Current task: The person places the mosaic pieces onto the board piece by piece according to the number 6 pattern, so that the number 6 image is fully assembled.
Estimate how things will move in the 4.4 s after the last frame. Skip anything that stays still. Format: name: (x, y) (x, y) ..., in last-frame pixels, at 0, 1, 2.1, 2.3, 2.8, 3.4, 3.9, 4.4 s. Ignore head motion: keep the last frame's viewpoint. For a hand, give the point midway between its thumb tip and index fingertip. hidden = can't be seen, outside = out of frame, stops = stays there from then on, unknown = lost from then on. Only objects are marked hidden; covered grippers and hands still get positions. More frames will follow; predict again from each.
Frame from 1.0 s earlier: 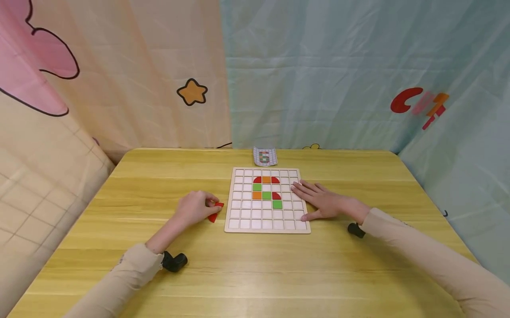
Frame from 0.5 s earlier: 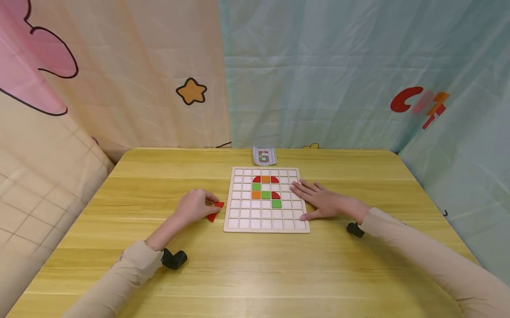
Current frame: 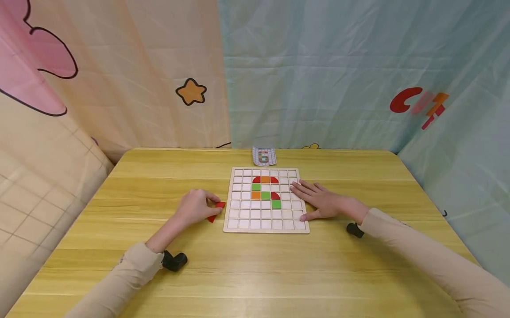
red quarter-circle tile: (221, 205) (250, 202) (274, 211) stops
left hand: (217, 207) (249, 206) (273, 213) (274, 214) (276, 214) (274, 214) (273, 214) (258, 205)

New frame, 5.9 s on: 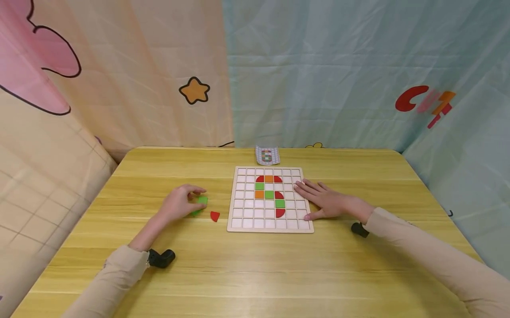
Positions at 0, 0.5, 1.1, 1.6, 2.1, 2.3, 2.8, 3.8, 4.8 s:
green square tile: (202, 201) (202, 200) (202, 199) (202, 199) (205, 198) (208, 195) (229, 195) (261, 203) (269, 211)
left hand: (202, 200) (200, 201) (200, 200) (200, 200) (202, 199) (206, 197) (228, 199) (261, 206) (268, 214)

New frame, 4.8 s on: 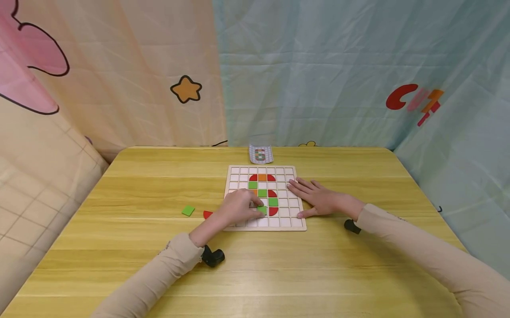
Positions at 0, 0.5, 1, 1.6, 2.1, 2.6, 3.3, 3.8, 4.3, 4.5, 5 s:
red quarter-circle tile: (207, 215) (207, 215) (207, 215) (207, 215) (207, 215) (207, 215) (209, 215) (211, 215) (214, 214) (219, 212) (234, 209)
left hand: (261, 212) (263, 213) (263, 213) (248, 206) (227, 206) (206, 216) (207, 218) (209, 219) (213, 218) (217, 217) (232, 213)

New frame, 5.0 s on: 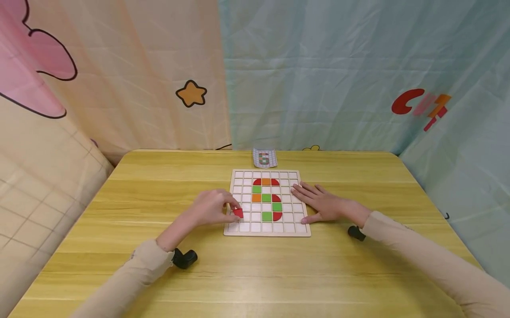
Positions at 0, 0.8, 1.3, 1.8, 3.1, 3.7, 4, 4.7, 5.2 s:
red quarter-circle tile: (238, 213) (253, 213) (256, 215) stops
left hand: (236, 218) (252, 216) (254, 217) (253, 216) (238, 208) (215, 205) (196, 212) (191, 215) (191, 216)

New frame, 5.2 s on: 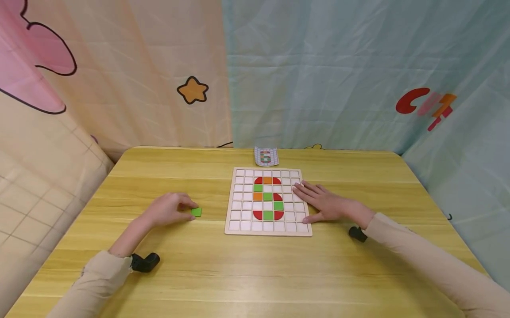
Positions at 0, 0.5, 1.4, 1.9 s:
green square tile: (196, 212) (204, 208) (235, 203) (252, 203)
left hand: (192, 214) (200, 212) (233, 206) (249, 205)

